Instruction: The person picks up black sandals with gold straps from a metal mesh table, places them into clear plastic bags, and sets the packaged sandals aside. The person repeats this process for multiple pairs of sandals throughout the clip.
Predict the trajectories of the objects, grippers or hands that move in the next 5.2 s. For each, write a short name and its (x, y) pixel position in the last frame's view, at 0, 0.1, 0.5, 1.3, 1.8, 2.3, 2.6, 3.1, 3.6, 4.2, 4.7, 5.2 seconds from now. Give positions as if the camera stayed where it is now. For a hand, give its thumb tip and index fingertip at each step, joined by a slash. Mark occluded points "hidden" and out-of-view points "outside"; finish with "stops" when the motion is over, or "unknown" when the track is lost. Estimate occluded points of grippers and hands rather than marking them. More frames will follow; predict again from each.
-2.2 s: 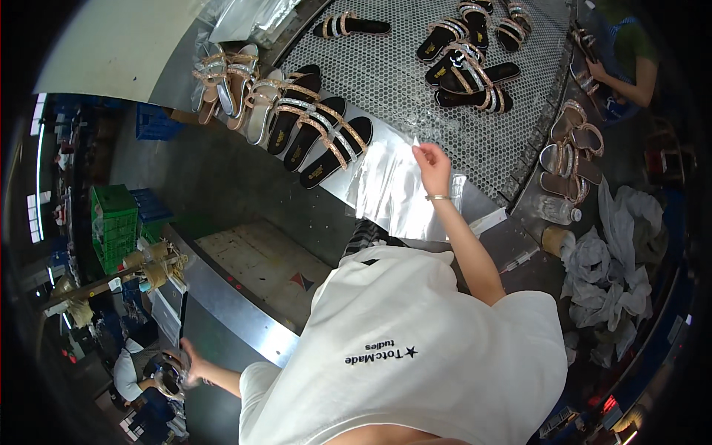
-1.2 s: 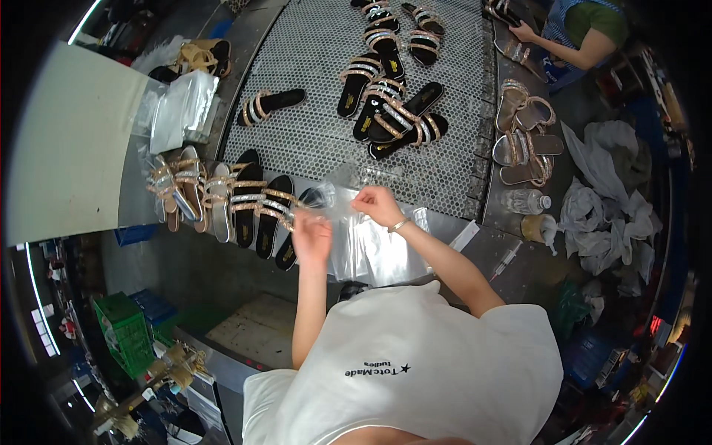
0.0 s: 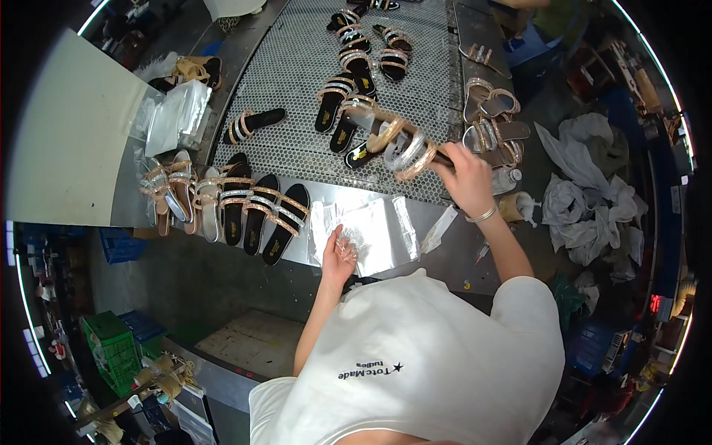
black sandal with gold straps: (398, 136) (425, 140) (404, 190) (376, 237) (349, 211) (276, 215) (263, 237) (291, 228) (308, 236) (212, 420) hidden hidden
black sandal with gold straps: (254, 125) (254, 125) (254, 125) (254, 125) (254, 125) (254, 125) (241, 122) (266, 77) (294, 210) (220, 425) hidden hidden
black sandal with gold straps: (373, 149) (373, 149) (373, 149) (373, 149) (373, 149) (373, 149) (373, 149) (373, 149) (373, 149) (379, 179) (424, 174) (449, 248)
clear plastic bag: (354, 231) (356, 233) (354, 234) (342, 229) (335, 187) (260, 197) (245, 221) (271, 211) (289, 223) (201, 409) hidden hidden
left hand: (334, 233)/(340, 226) (335, 234)/(341, 228) (337, 236)/(344, 228) (365, 246)/(369, 237) (310, 230)/(296, 210) (235, 214)/(255, 191) (224, 243)/(240, 218) (251, 236)/(275, 211) (301, 250)/(286, 234) (219, 425)/(212, 412) (390, 237)/(383, 230) (383, 232)/(384, 233)
right hand: (434, 163)/(441, 155) (434, 171)/(429, 173) (418, 218)/(398, 218) (388, 254)/(387, 246) (356, 224)/(356, 209) (277, 145)/(277, 125) (277, 146)/(275, 127) (339, 121)/(339, 92) (345, 245)/(329, 218) (382, 179)/(414, 157) (451, 161)/(448, 137) (427, 235)/(426, 214)

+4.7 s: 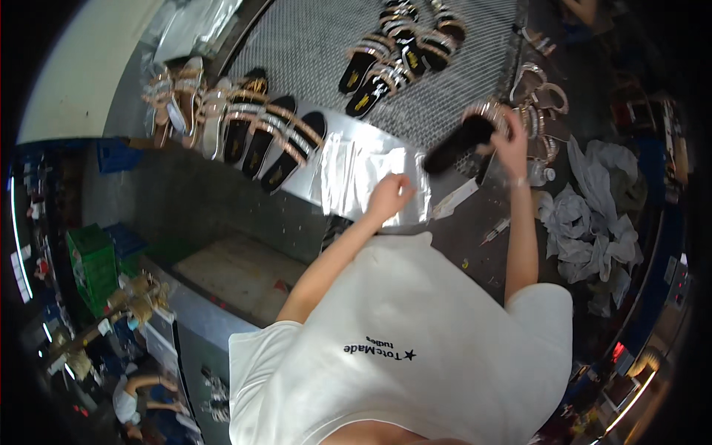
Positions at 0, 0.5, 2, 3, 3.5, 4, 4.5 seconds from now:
black sandal with gold straps: (465, 139) (464, 223) (466, 225) (466, 225) (461, 215) (456, 173) (385, 205)
clear plastic bag: hidden (394, 183) (353, 172) (316, 157) (375, 186) (371, 186) (364, 184)
left hand: (406, 192)/(400, 183) (399, 185)/(399, 186) (333, 182)/(337, 189) (324, 222)/(327, 215) (361, 179)/(368, 181) (354, 176)/(361, 172) (344, 175)/(351, 175)
right hand: (493, 136)/(498, 112) (444, 202)/(450, 181) (350, 195)/(353, 189) (379, 193)/(385, 181) (435, 237)/(448, 230) (444, 222)/(446, 190) (420, 217)/(413, 199)

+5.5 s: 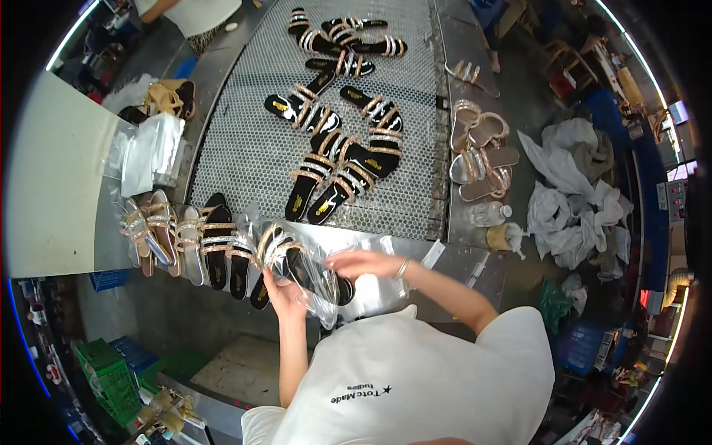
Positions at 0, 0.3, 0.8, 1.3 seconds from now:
black sandal with gold straps: (303, 265) (281, 262) (276, 251) (267, 250)
black sandal with gold straps: (354, 152) (354, 152) (340, 134) (341, 114)
clear plastic bag: (291, 263) (272, 271) (272, 265) (272, 259)
left hand: (262, 270)/(281, 252) (253, 274)/(271, 260) (254, 268)/(267, 256) (257, 266)/(265, 253)
right hand: (342, 269)/(329, 259) (387, 166)/(392, 168) (372, 150)/(385, 135) (374, 141)/(382, 132)

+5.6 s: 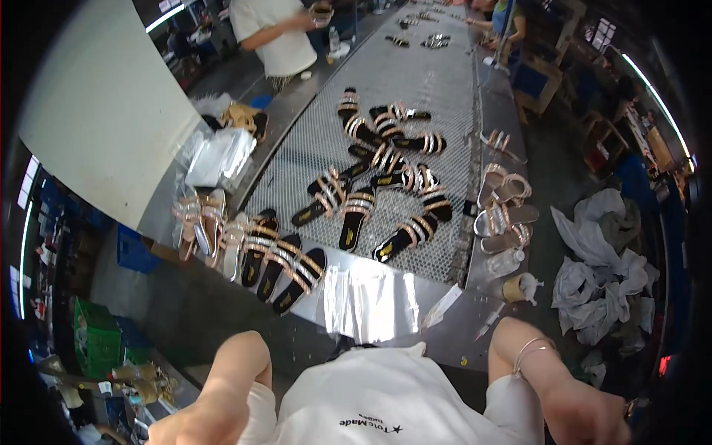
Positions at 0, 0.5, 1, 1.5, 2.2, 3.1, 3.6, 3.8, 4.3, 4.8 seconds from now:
black sandal with gold straps: (406, 237) (406, 238) (426, 233) (429, 293) (433, 302) (433, 302) (429, 300) (417, 309) (383, 312) (362, 294)
clear plastic bag: hidden (382, 302) (382, 302) (359, 309) (357, 301) (352, 300) (378, 305) (366, 305) (351, 300) (328, 278)

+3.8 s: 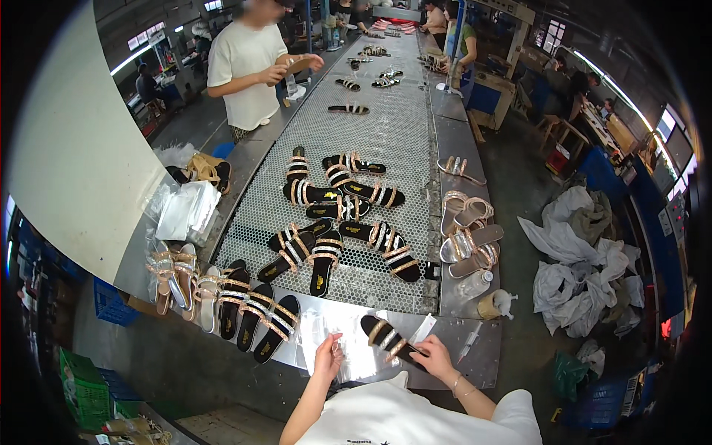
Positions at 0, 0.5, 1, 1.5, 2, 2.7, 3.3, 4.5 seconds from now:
black sandal with gold straps: (395, 343) (362, 350) (338, 336) (341, 320) (342, 293) (349, 273) (320, 307) (343, 299)
black sandal with gold straps: (400, 259) (400, 259) (400, 259) (400, 259) (400, 259) (400, 259) (400, 259) (378, 239)
clear plastic bag: (345, 345) (330, 342) (304, 325) (312, 309) (334, 277) (343, 243) (315, 307) (341, 297)
left hand: (330, 334)/(340, 334) (326, 336)/(331, 338) (327, 330)/(329, 328) (350, 333)/(353, 327) (360, 333)/(365, 325) (336, 290)/(334, 280) (285, 299)/(305, 291) (310, 289)/(338, 285)
right hand: (412, 356)/(417, 344) (385, 357)/(382, 346) (366, 353)/(365, 340) (364, 335)/(362, 321) (366, 313)/(370, 299) (371, 300)/(372, 288) (355, 327)/(348, 317) (396, 200)/(395, 181)

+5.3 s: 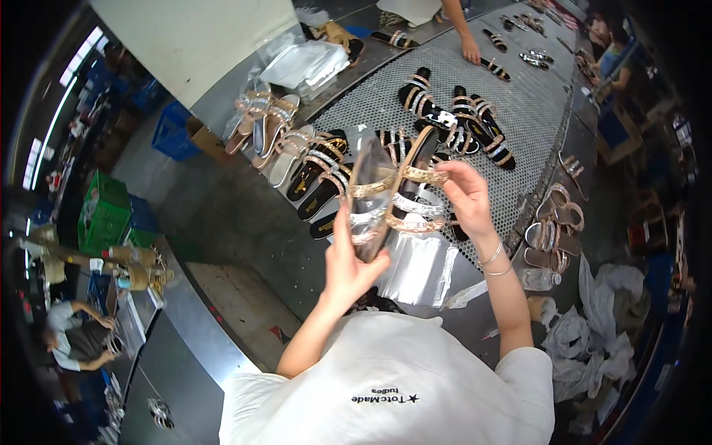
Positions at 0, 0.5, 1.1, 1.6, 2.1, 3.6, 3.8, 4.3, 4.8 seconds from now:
black sandal with gold straps: (370, 202) (143, 372) hidden hidden hidden hidden hidden hidden hidden
black sandal with gold straps: (414, 191) (142, 388) hidden hidden hidden hidden hidden hidden hidden
black sandal with gold straps: hidden (459, 208) (467, 303) (465, 297) (465, 297) (465, 297) (465, 297) (465, 297) (457, 269)
clear plastic bag: (368, 195) (140, 363) hidden hidden hidden hidden hidden hidden hidden
clear plastic bag: hidden hidden (421, 269) (410, 269) (405, 265) (402, 256) (398, 255) (379, 248) (397, 260)
left hand: (382, 250)/(345, 203) (147, 368)/(149, 351) (432, 278)/(425, 272) (415, 259)/(418, 261) (411, 257)/(411, 259) (395, 255)/(392, 258) (389, 249)/(387, 258) (354, 221)/(358, 230) (384, 234)/(393, 241)
right hand: (443, 185)/(437, 166) (470, 223)/(466, 230) (477, 277)/(477, 279) (420, 269)/(427, 257) (404, 270)/(417, 256) (402, 266)/(409, 255) (395, 265)/(400, 258) (440, 304)/(459, 305) (451, 302)/(458, 295)

